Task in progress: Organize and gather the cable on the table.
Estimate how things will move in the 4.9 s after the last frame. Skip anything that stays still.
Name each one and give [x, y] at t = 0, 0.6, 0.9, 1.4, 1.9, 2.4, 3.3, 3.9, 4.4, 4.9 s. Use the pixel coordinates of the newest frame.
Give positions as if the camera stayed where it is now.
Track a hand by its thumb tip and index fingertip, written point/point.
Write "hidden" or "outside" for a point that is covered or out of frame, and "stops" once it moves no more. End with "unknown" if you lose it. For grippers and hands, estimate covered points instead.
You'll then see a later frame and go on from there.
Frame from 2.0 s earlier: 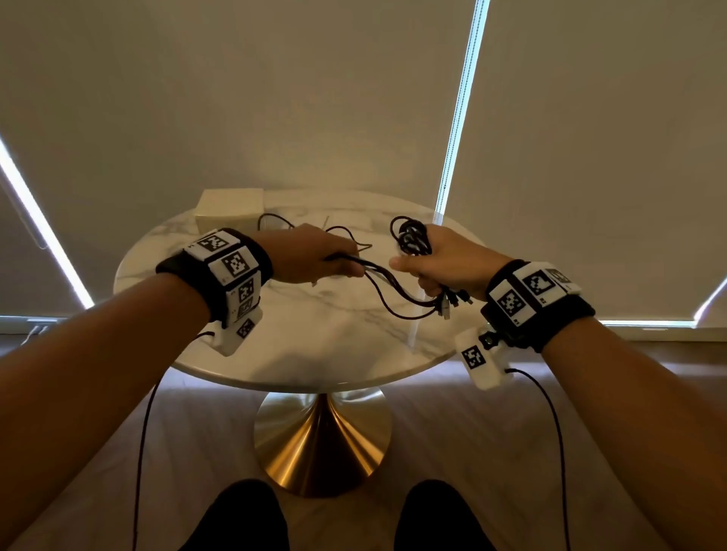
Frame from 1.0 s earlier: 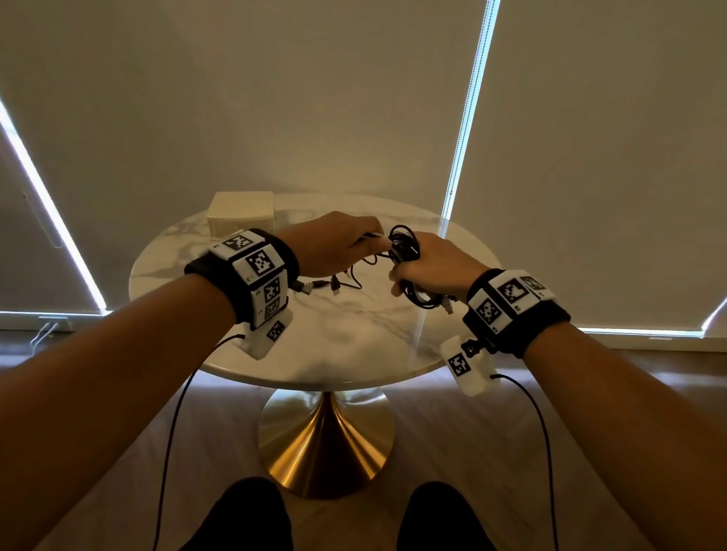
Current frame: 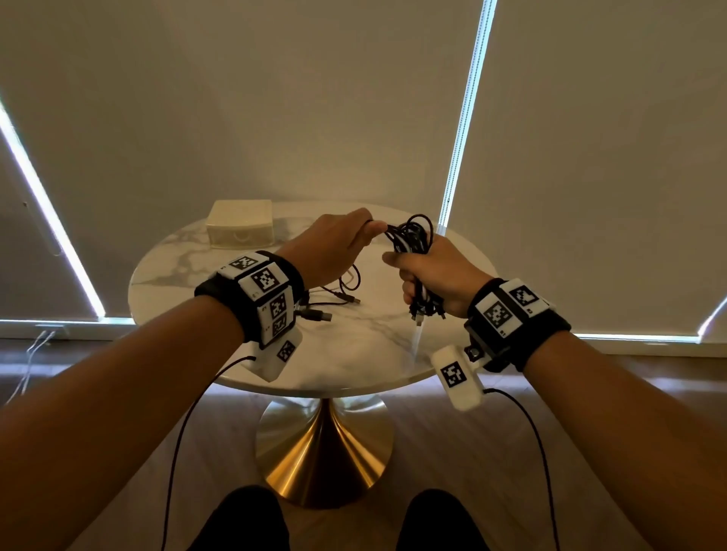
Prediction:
bundle of black and white cables: [417, 259] [437, 243] [440, 239] [425, 250] [427, 249] [427, 259] [444, 228] [418, 252] [402, 269] [404, 273]
left hand: [382, 222]/[367, 238] [377, 246]/[366, 261] [387, 257]/[373, 270] [383, 249]/[373, 261] [394, 267]/[383, 262] [393, 281]/[387, 269] [382, 274]/[376, 285] [369, 298]/[352, 294] [373, 284]/[358, 282] [379, 273]/[371, 272]
right hand: [386, 258]/[390, 254] [410, 231]/[415, 235] [422, 228]/[428, 228] [402, 211]/[406, 235] [410, 235]/[412, 244] [398, 252]/[408, 251] [421, 222]/[438, 221] [395, 266]/[403, 247] [377, 312]/[389, 263] [388, 300]/[398, 271]

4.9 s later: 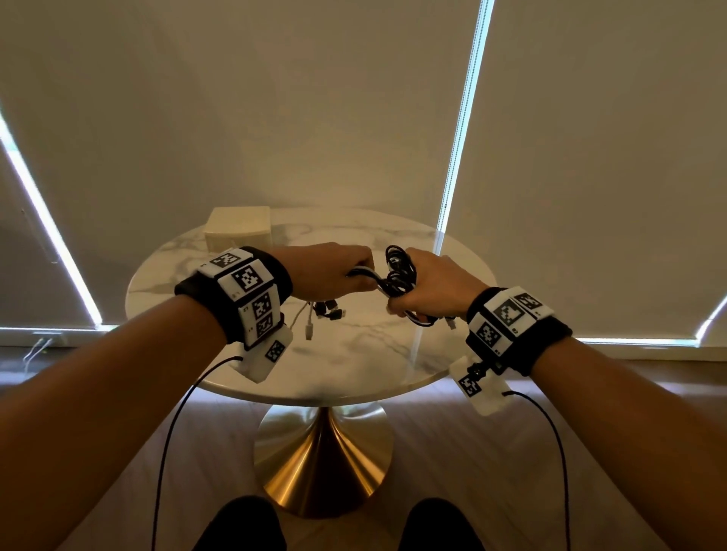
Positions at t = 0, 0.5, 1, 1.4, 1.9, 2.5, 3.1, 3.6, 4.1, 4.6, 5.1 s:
bundle of black and white cables: [401, 279] [417, 265] [426, 263] [435, 267] [417, 265] [411, 265] [421, 260] [427, 261] [422, 256] [394, 290] [396, 282]
left hand: [376, 280]/[368, 279] [371, 258]/[363, 265] [383, 242]/[374, 248] [406, 257]/[389, 261] [381, 233]/[386, 240] [398, 250]/[412, 239] [398, 269]/[409, 243] [394, 271]/[396, 258] [392, 275]/[401, 262] [383, 322]/[399, 243] [382, 299]/[375, 273]
right hand: [386, 307]/[395, 278] [391, 274]/[399, 267] [396, 255]/[410, 261] [410, 242]/[416, 257] [397, 240]/[399, 251] [403, 223]/[390, 239] [407, 227]/[412, 236] [417, 237]/[418, 242] [400, 256]/[402, 259] [389, 321]/[389, 315] [387, 315]/[396, 305]

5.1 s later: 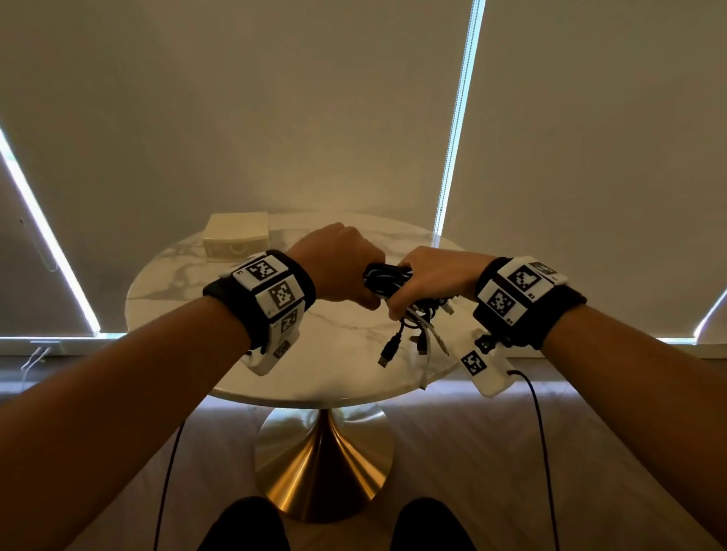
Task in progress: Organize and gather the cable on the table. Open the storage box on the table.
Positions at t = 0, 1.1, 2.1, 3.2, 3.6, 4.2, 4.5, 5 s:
bundle of black and white cables: [393, 284] [359, 249] [276, 212] [292, 199] [320, 183] [285, 220] [256, 229] [258, 221]
left hand: [379, 300]/[373, 276] [348, 236]/[357, 236] [265, 218]/[272, 216] [286, 198]/[292, 207] [310, 189]/[308, 193] [283, 228]/[276, 226] [251, 237]/[251, 233] [229, 258]/[234, 243]
right hand: [385, 316]/[393, 307] [351, 272]/[353, 270] [273, 224]/[291, 208] [301, 219]/[299, 199] [326, 184]/[320, 219] [291, 231]/[299, 230] [259, 238]/[267, 238] [253, 235]/[259, 229]

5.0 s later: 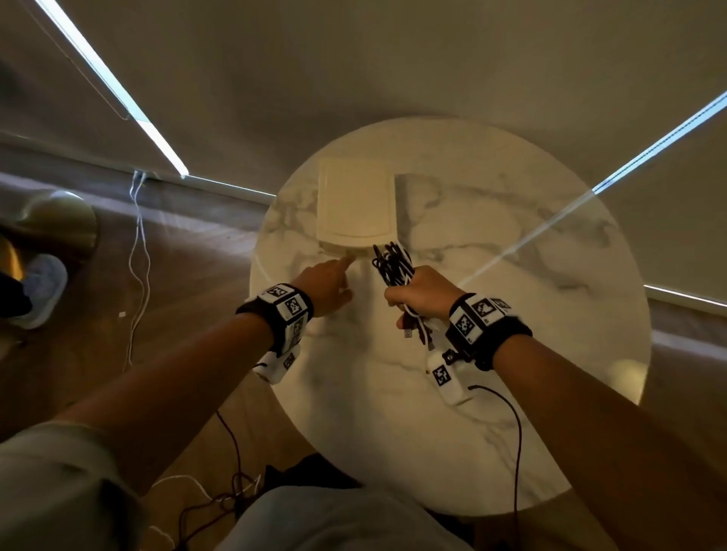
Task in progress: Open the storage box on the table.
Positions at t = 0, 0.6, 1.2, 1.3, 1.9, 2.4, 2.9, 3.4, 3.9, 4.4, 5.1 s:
bundle of black and white cables: [399, 278] [390, 272] [392, 283] [393, 286] [398, 291] [397, 297] [405, 314] [404, 305] [415, 305] [414, 313] [416, 304]
cream storage box with clear drawer: [357, 206] [358, 207] [364, 245] [364, 245] [370, 247] [387, 258] [394, 256] [386, 248] [382, 241] [377, 236] [369, 231]
left hand: [353, 292]/[355, 252] [361, 284]/[361, 260] [360, 326]/[368, 308] [352, 316]/[354, 300] [351, 335]/[343, 320] [366, 341]/[362, 311] [358, 301]/[357, 279] [361, 296]/[354, 278] [376, 292]/[377, 265] [375, 288]/[376, 263] [361, 295]/[356, 256]
right hand: [390, 301]/[400, 304] [377, 291]/[384, 291] [376, 307]/[384, 306] [378, 309]/[386, 309] [384, 313]/[392, 314] [377, 317]/[384, 321] [390, 334]/[392, 339] [390, 327]/[393, 329] [404, 332]/[406, 335] [402, 335]/[409, 335] [402, 327]/[408, 333]

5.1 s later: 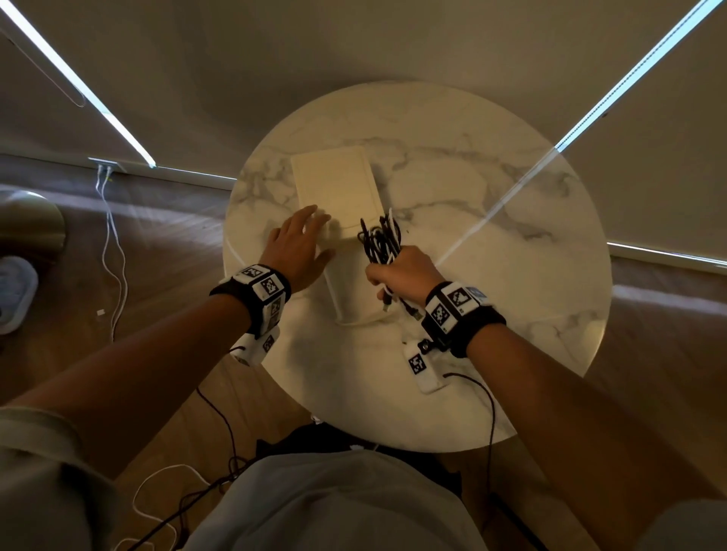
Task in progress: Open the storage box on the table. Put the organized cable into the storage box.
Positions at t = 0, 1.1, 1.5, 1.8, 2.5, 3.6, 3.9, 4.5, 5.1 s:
bundle of black and white cables: [384, 253] [354, 272] [353, 272] [355, 281] [355, 286] [351, 280] [349, 281] [349, 277] [349, 274]
left hand: [332, 253]/[325, 216] [330, 279]/[321, 232] [334, 281]/[349, 258] [333, 279]/[345, 264] [346, 294]/[343, 267] [338, 295]/[331, 268] [337, 294]/[329, 254] [332, 294]/[334, 253] [336, 298]/[337, 243]
right hand: [372, 276]/[379, 282] [349, 297]/[362, 296] [342, 295]/[364, 283] [347, 283]/[354, 281] [352, 291]/[366, 282] [341, 263]/[360, 271] [341, 260]/[359, 268] [348, 255]/[364, 263] [345, 268]/[361, 263]

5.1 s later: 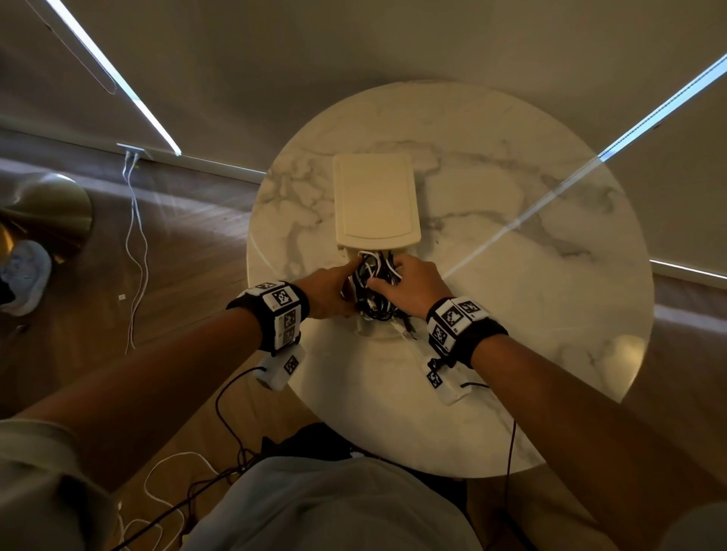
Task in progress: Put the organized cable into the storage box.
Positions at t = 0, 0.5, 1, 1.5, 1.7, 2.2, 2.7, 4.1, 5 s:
left hand: [360, 310]/[364, 252] [363, 309]/[367, 246] [358, 310]/[357, 251] [362, 308]/[355, 263] [361, 309]/[360, 279] [360, 313]/[375, 296] [360, 312]/[374, 296] [407, 304]/[397, 297] [377, 322]/[372, 297]
right hand: [372, 279]/[387, 273] [382, 278]/[389, 276] [371, 270]/[384, 273] [384, 262]/[387, 266] [391, 289]/[401, 268] [404, 313]/[400, 281] [437, 328]/[429, 316] [429, 308]/[410, 277] [399, 301]/[394, 298]

